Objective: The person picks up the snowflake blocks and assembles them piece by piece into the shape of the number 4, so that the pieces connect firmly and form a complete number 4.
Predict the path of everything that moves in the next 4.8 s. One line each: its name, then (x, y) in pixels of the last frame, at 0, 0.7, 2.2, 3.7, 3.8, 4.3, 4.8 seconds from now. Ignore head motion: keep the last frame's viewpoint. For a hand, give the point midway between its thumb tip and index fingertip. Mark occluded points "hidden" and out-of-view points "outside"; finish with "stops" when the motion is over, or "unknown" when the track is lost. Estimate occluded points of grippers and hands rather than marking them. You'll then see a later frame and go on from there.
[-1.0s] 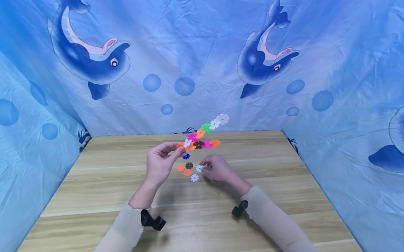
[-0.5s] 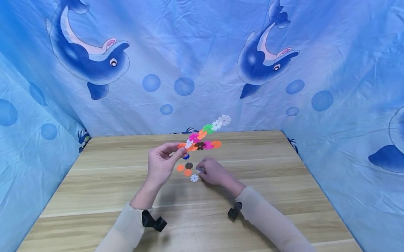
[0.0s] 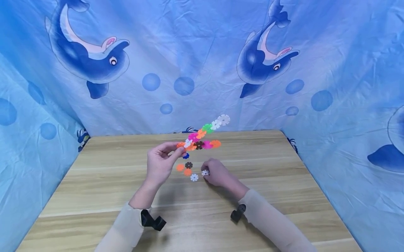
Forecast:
multicolored snowflake block assembly: (199, 141) (196, 139) (203, 144) (206, 150) (206, 149) (205, 145) (205, 145)
white snowflake block: (205, 173) (220, 149) (228, 149) (227, 155) (227, 155) (228, 150) (232, 150)
left hand: (179, 148) (176, 146) (184, 151) (186, 155) (186, 155) (185, 152) (185, 152)
right hand: (199, 175) (216, 149) (225, 146) (223, 151) (222, 151) (227, 144) (205, 168)

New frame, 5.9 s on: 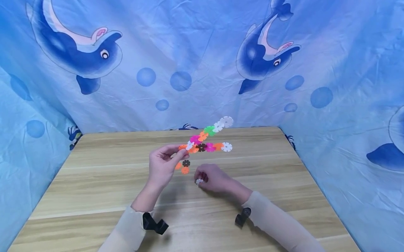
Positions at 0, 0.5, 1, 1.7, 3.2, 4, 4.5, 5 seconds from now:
multicolored snowflake block assembly: (201, 142) (199, 141) (197, 141) (196, 140) (198, 144) (203, 147) (200, 155) (191, 152)
white snowflake block: (227, 147) (224, 146) (223, 145) (222, 145) (223, 147) (227, 138) (215, 138) (201, 138)
white snowflake block: (199, 182) (217, 153) (231, 142) (232, 145) (232, 147) (235, 135) (220, 135) (202, 132)
left hand: (181, 150) (179, 149) (176, 149) (175, 149) (177, 152) (192, 158) (202, 157) (195, 152)
right hand: (194, 183) (214, 155) (228, 140) (231, 143) (228, 145) (229, 131) (213, 133) (205, 132)

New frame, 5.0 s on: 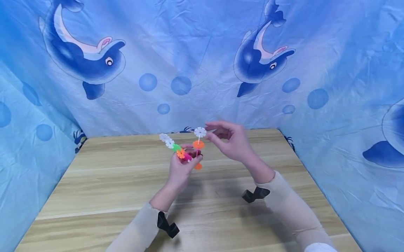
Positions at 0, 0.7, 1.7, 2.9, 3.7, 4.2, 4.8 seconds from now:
multicolored snowflake block assembly: (190, 152) (178, 150) (182, 150) (182, 153) (186, 154) stops
white snowflake block: (199, 139) (186, 135) (190, 138) (190, 137) (195, 139) stops
white snowflake block: (200, 132) (186, 128) (190, 131) (190, 129) (196, 131) stops
orange snowflake block: (185, 171) (185, 171) (199, 178) (207, 144) (201, 147) (200, 149) (199, 149)
left hand: (194, 152) (182, 150) (184, 149) (185, 147) (189, 149) stops
right hand: (202, 132) (188, 168) (191, 182) (202, 146) (199, 150) stops

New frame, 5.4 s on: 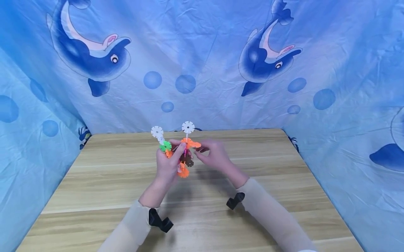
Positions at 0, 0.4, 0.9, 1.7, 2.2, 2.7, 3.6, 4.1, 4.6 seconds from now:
multicolored snowflake block assembly: (178, 150) (178, 150) (177, 150) (178, 150) (178, 150) (180, 150) (186, 154) stops
white snowflake block: (187, 134) (187, 136) (187, 137) (187, 137) (188, 137) (190, 137) (197, 141) (199, 144) (197, 144)
white snowflake block: (188, 127) (188, 128) (188, 128) (188, 129) (188, 129) (191, 128) (198, 133) stops
orange snowflake block: (196, 145) (196, 146) (195, 146) (196, 146) (196, 146) (197, 146) (203, 151) stops
brown snowflake block: (190, 163) (191, 163) (191, 164) (195, 165) (202, 158) (212, 152) stops
left hand: (181, 145) (180, 145) (180, 146) (181, 147) (181, 147) (183, 146) (190, 150) (192, 153) (191, 153)
right hand: (190, 152) (184, 164) (187, 168) (188, 170) (196, 160) (208, 152) (209, 152) (211, 155) (210, 155)

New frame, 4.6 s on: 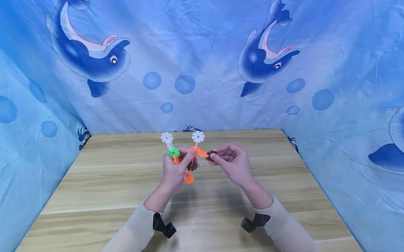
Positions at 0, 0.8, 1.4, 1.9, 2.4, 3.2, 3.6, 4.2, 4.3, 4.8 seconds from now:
multicolored snowflake block assembly: (186, 156) (189, 156) (189, 158) (192, 157) (193, 147) (195, 141) (194, 140) (192, 141) (189, 140) (180, 137)
white snowflake block: (196, 145) (199, 144) (200, 147) (207, 147) (217, 141) (218, 144) (216, 143) (214, 144) (212, 142) (202, 141)
white snowflake block: (198, 137) (201, 137) (203, 139) (212, 141) (224, 137) (226, 143) (223, 142) (223, 142) (220, 141) (210, 138)
orange snowflake block: (203, 153) (206, 153) (206, 156) (208, 156) (213, 150) (210, 151) (208, 150) (207, 151) (204, 150) (194, 148)
brown snowflake block: (211, 155) (214, 156) (213, 157) (213, 159) (214, 156) (209, 157) (208, 157) (206, 158) (203, 156) (194, 155)
left hand: (189, 154) (193, 153) (193, 156) (198, 154) (189, 145) (201, 145) (200, 145) (199, 145) (195, 144) (186, 143)
right hand: (209, 156) (212, 156) (212, 158) (209, 159) (212, 155) (207, 157) (206, 157) (205, 156) (204, 153) (188, 160)

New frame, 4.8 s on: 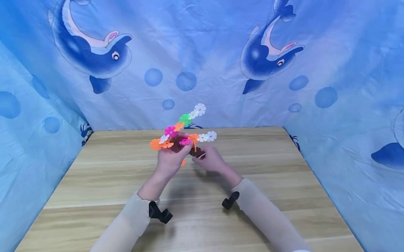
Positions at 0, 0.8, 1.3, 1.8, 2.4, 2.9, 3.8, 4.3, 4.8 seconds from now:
multicolored snowflake block assembly: (181, 134) (187, 138) (188, 139) (191, 139) (195, 142) (196, 145) (199, 147) (199, 146) (189, 143)
white snowflake block: (203, 138) (210, 143) (210, 143) (212, 144) (214, 146) hidden hidden hidden (211, 148)
white snowflake block: (211, 136) (218, 142) (219, 143) (219, 143) hidden hidden hidden hidden (218, 148)
orange snowflake block: (195, 146) (201, 150) (201, 150) (203, 151) (205, 153) hidden hidden hidden (201, 155)
brown snowflake block: (195, 152) (201, 156) (201, 156) (202, 156) (205, 158) (206, 156) (207, 158) (208, 160) (200, 160)
orange snowflake block: (183, 163) (188, 169) (211, 163) (226, 135) (218, 138) (211, 141) (209, 142) (209, 143) (203, 142)
left hand: (186, 140) (192, 145) (193, 145) (194, 146) (199, 148) (202, 150) (203, 151) (204, 151) (194, 150)
right hand: (189, 158) (179, 161) (205, 166) (220, 136) (215, 136) (208, 140) (206, 143) (207, 141) (219, 125)

